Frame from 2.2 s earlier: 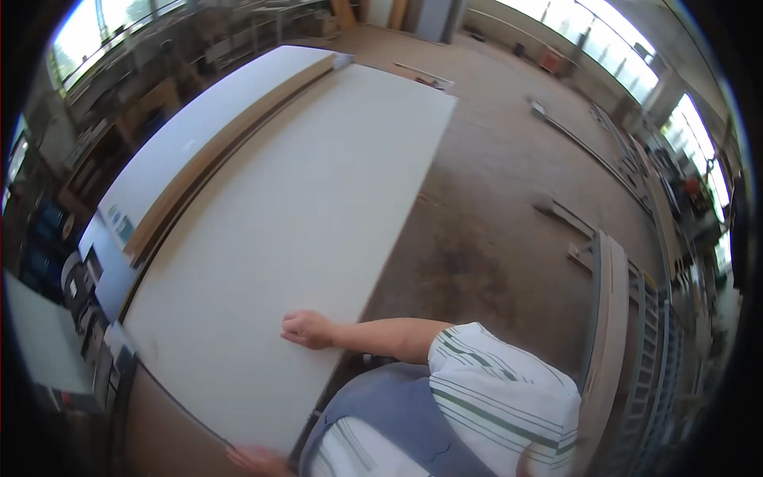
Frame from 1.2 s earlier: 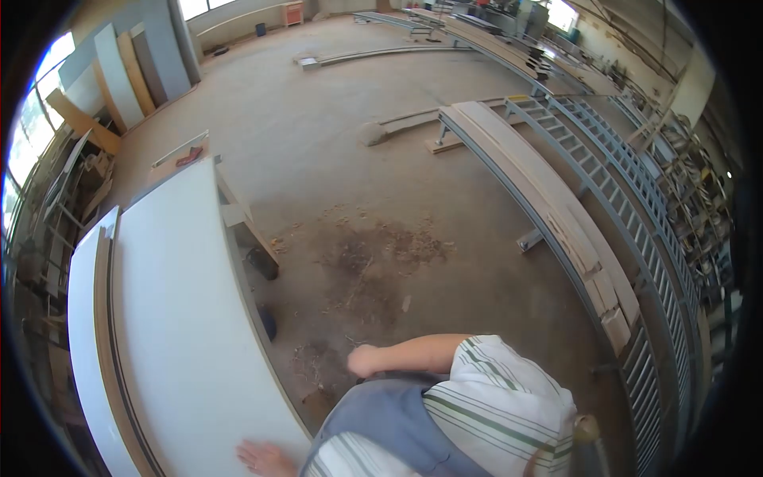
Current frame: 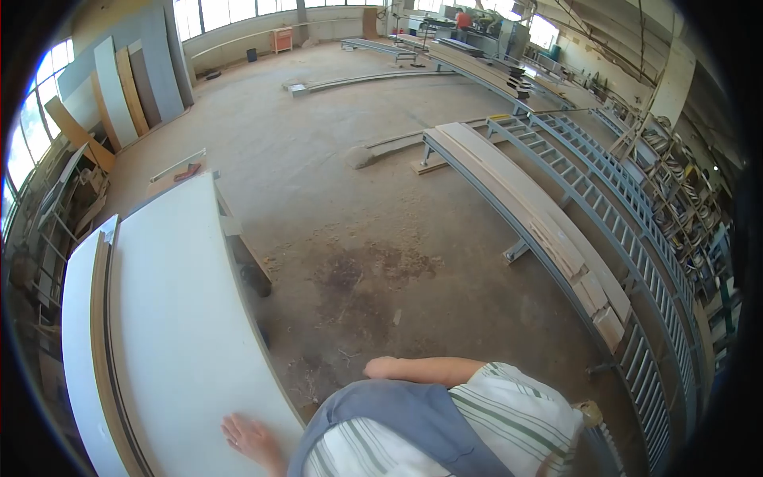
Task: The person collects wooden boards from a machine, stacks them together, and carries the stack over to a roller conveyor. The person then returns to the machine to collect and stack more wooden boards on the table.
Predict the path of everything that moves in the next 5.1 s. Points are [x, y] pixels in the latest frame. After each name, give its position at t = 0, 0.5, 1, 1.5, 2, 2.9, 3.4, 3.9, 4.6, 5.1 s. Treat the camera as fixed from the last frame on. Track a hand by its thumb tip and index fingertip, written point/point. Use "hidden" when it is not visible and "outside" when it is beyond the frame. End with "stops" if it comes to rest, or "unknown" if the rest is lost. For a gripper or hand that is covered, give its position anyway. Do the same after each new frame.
left hand: [254, 430]/[234, 419] [253, 423]/[235, 417] [254, 432]/[238, 422] [294, 453]/[272, 446] outside outside outside outside stops
right hand: [372, 380]/[376, 377] [360, 381]/[364, 378] [331, 368]/[334, 367] [278, 408]/[279, 403] [282, 461]/[281, 456] outside outside stops

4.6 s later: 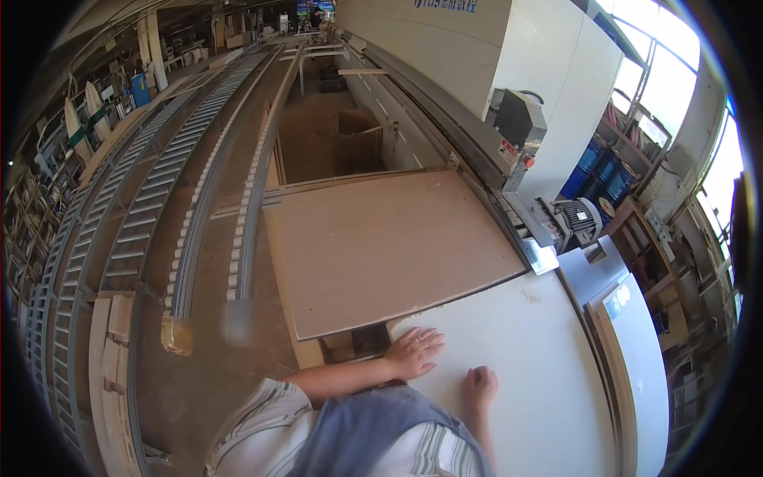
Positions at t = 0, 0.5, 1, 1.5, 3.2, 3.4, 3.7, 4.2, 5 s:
narrow beige wooden board with label: [361, 72] [361, 72] [361, 72] [361, 72] [361, 72] [361, 72] [361, 72] [361, 72] [509, 252]

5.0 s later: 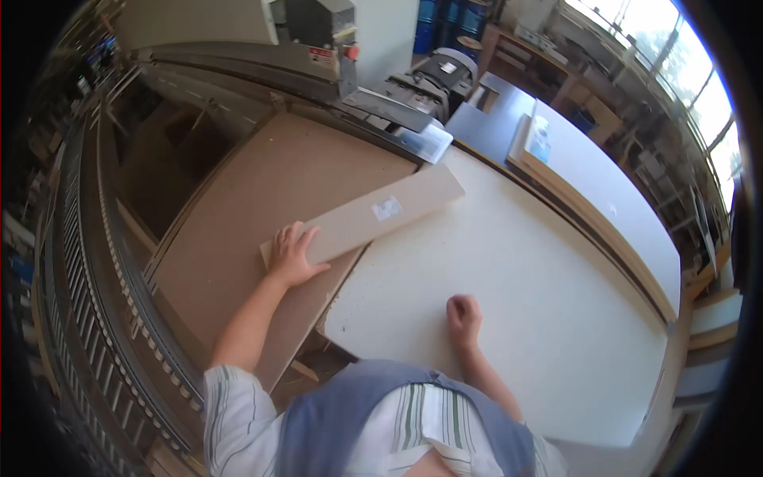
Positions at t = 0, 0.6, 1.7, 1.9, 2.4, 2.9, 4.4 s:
narrow beige wooden board with label: [367, 217] [450, 352] [457, 360] [469, 362] [486, 369] [486, 367] [462, 351]
left hand: [323, 265]/[314, 228] [380, 360]/[399, 330] [410, 368]/[433, 334] [413, 365]/[436, 334] [416, 368]/[437, 337] [420, 370]/[438, 337] [427, 351]/[433, 323]
right hand: [449, 307]/[451, 304] [527, 337]/[535, 326] [556, 346]/[555, 347] [548, 347]/[550, 351] [536, 347]/[538, 352] [498, 341]/[504, 343] [430, 332]/[438, 328]

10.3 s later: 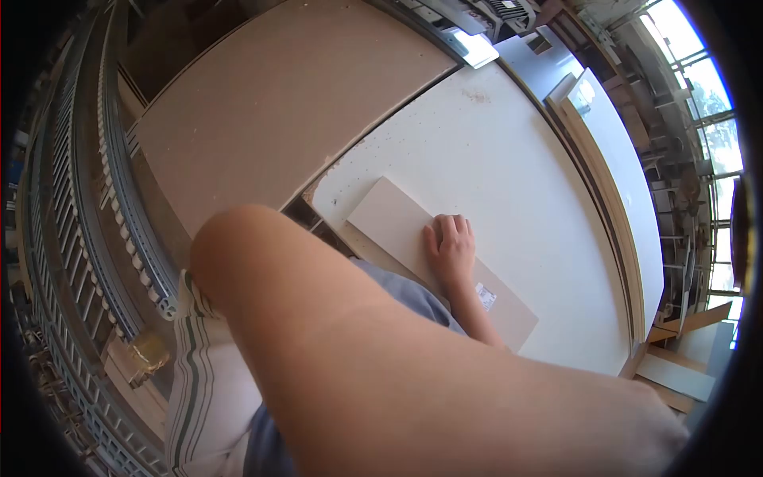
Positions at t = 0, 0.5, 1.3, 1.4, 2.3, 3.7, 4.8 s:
left hand: [575, 345]/[601, 309] [457, 286]/[483, 208] [481, 257]/[506, 218] [444, 237]/[463, 209] [422, 226]/[435, 204] unknown
right hand: [432, 231]/[439, 223] [425, 230]/[432, 222] [432, 231]/[442, 219] [422, 242]/[432, 225] [432, 270]/[452, 234] [417, 275]/[445, 235] [420, 273]/[447, 230]

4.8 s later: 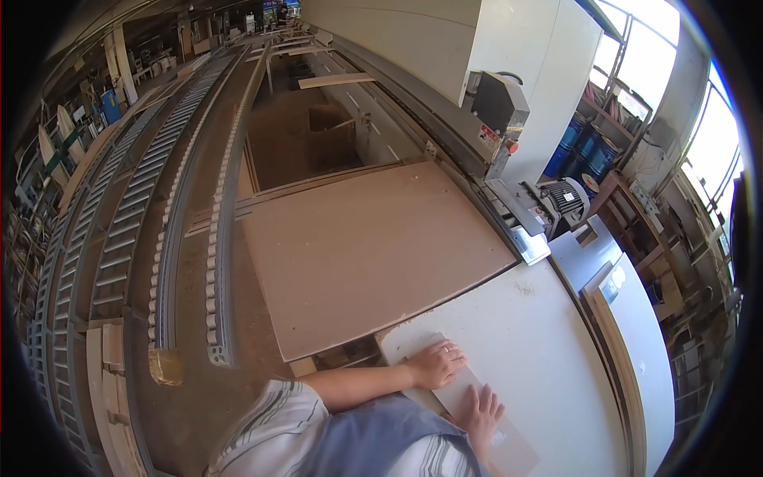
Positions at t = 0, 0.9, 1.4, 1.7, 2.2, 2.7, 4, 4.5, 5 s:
narrow beige wooden board with label: [472, 405] [472, 405] [472, 405] [472, 405] [472, 405] [472, 405] [511, 392] [497, 427] [488, 437]
wide beige wooden board with label: [336, 80] [336, 80] [336, 80] [336, 80] [336, 80] [336, 80] [542, 303] [517, 388] [543, 387]
right hand: [443, 416]/[474, 389] [441, 415]/[472, 391] [441, 415]/[472, 391] [441, 416]/[473, 391] [444, 414]/[473, 389] [453, 419]/[477, 392] [499, 420]/[531, 386] [481, 445]/[502, 414] [470, 440]/[501, 419]

